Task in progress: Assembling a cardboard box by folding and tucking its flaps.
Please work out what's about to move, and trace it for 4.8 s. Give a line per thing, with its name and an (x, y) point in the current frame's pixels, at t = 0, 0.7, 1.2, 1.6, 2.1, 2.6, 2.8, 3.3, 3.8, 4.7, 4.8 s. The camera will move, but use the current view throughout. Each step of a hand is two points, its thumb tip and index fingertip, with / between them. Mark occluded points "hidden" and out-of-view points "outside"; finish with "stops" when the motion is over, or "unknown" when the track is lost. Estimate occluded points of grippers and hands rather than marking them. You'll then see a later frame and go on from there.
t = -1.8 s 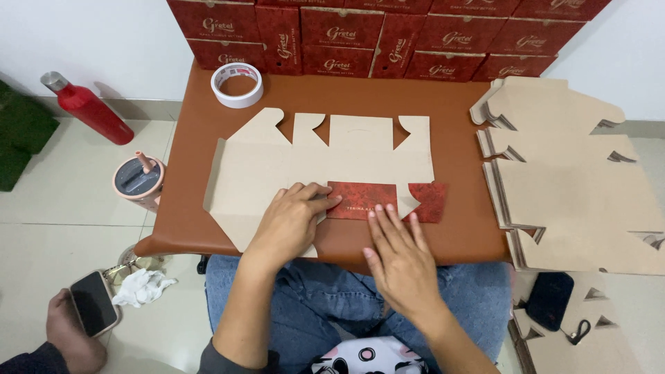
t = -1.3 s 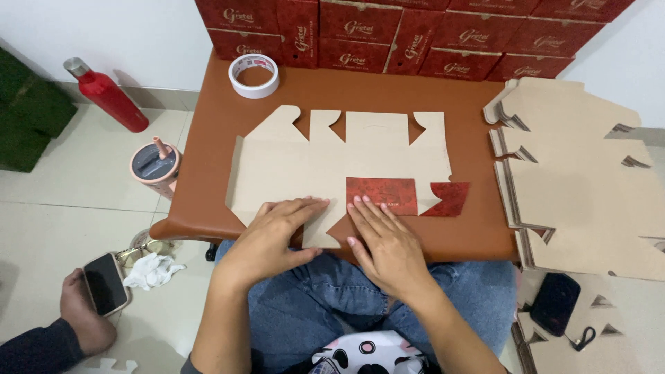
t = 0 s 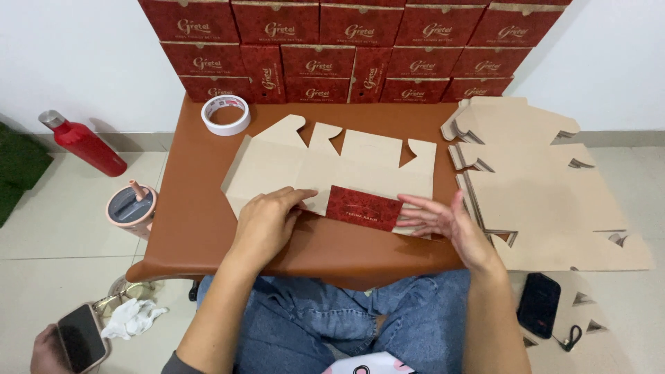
red and tan foldable cardboard box: (332, 179) (330, 196) (318, 197) (321, 199) (334, 200) (325, 197) (314, 194) (319, 199) stops
left hand: (296, 214)/(313, 198) (368, 332)/(363, 290) (362, 299)/(339, 249) (337, 283)/(339, 241) (327, 285)/(338, 243) (375, 309)/(348, 231) (372, 295)/(343, 228) (354, 278)/(345, 228) stops
right hand: (464, 189)/(403, 196) (421, 226)/(436, 198) (381, 268)/(379, 252) (371, 253)/(371, 235) (422, 254)/(432, 224) (368, 260)/(364, 223) (358, 233)/(361, 205) (354, 180)/(343, 172) (363, 172)/(358, 158) (343, 136)/(344, 118) (331, 139)/(332, 117)

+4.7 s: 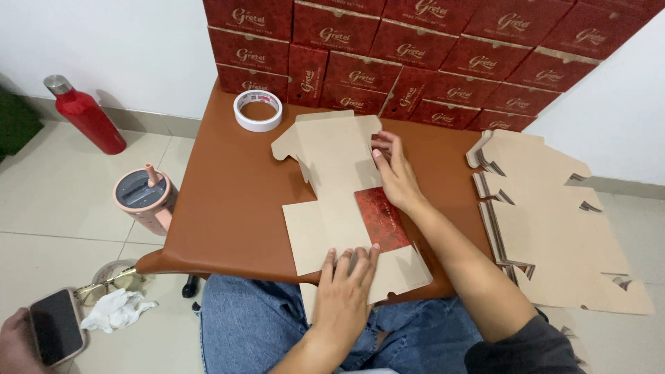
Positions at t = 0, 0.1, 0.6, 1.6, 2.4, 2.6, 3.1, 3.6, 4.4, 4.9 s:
red and tan foldable cardboard box: (348, 208) (348, 207) (348, 207) (353, 214) (354, 206) (352, 205) (347, 211) (392, 199) (387, 204) (387, 203)
left hand: (371, 292)/(372, 245) (371, 293)/(372, 244) (367, 286)/(372, 242) (341, 252)/(337, 246) (366, 241)/(375, 245) (361, 242)/(376, 250) (350, 278)/(366, 274) (380, 299)/(386, 263) (368, 270)/(372, 260) (363, 262)/(372, 241)
right hand: (378, 152)/(379, 135) (367, 153)/(367, 131) (357, 115)/(349, 104) (419, 287)/(414, 277) (408, 260)/(411, 259) (402, 260)/(400, 262) (458, 251)/(446, 243) (394, 264)/(375, 248) (400, 254)/(394, 251) (447, 234)/(450, 209)

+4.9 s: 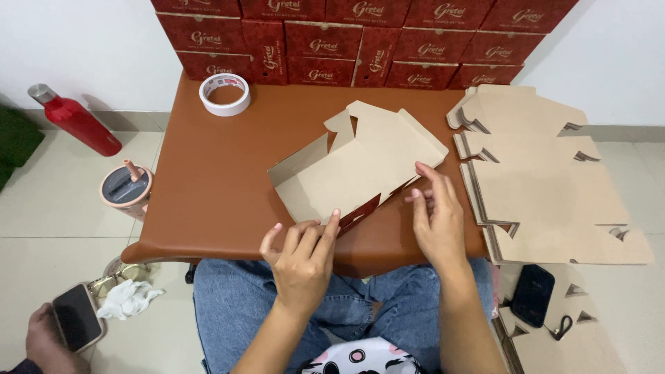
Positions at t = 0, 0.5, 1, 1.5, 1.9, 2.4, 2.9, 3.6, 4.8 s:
red and tan foldable cardboard box: (353, 168) (346, 169) (344, 166) (339, 183) (349, 186) (347, 186) (357, 184) (354, 184) (375, 194)
left hand: (330, 231)/(335, 208) (329, 229)/(337, 208) (331, 232)/(341, 211) (345, 268)/(366, 240) (317, 234)/(318, 222) (328, 224)/(323, 221) (324, 216)/(327, 194) (249, 147)/(266, 141) (321, 192)/(332, 151)
right hand: (417, 194)/(417, 167) (393, 207)/(391, 198) (367, 218)/(359, 214) (433, 199)/(407, 177) (369, 244)/(360, 228) (367, 244)/(357, 231) (346, 261)/(350, 223) (459, 156)/(452, 139) (442, 179)/(440, 131)

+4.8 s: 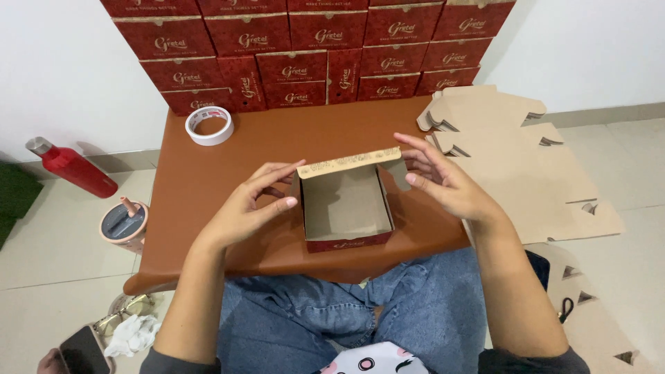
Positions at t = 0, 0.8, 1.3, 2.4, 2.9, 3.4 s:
red and tan foldable cardboard box: (347, 199) (344, 205) (341, 207) (338, 210) (340, 211) (335, 199)
left hand: (295, 203)/(301, 165) (301, 221)/(300, 187) (316, 248)/(312, 211) (307, 248)/(311, 237) (307, 253)/(311, 237) (301, 247)/(290, 215)
right hand: (407, 178)/(398, 134) (384, 207)/(377, 176) (392, 218)/(377, 197) (382, 243)/(373, 221) (380, 249)/(375, 226) (367, 243)/(372, 215)

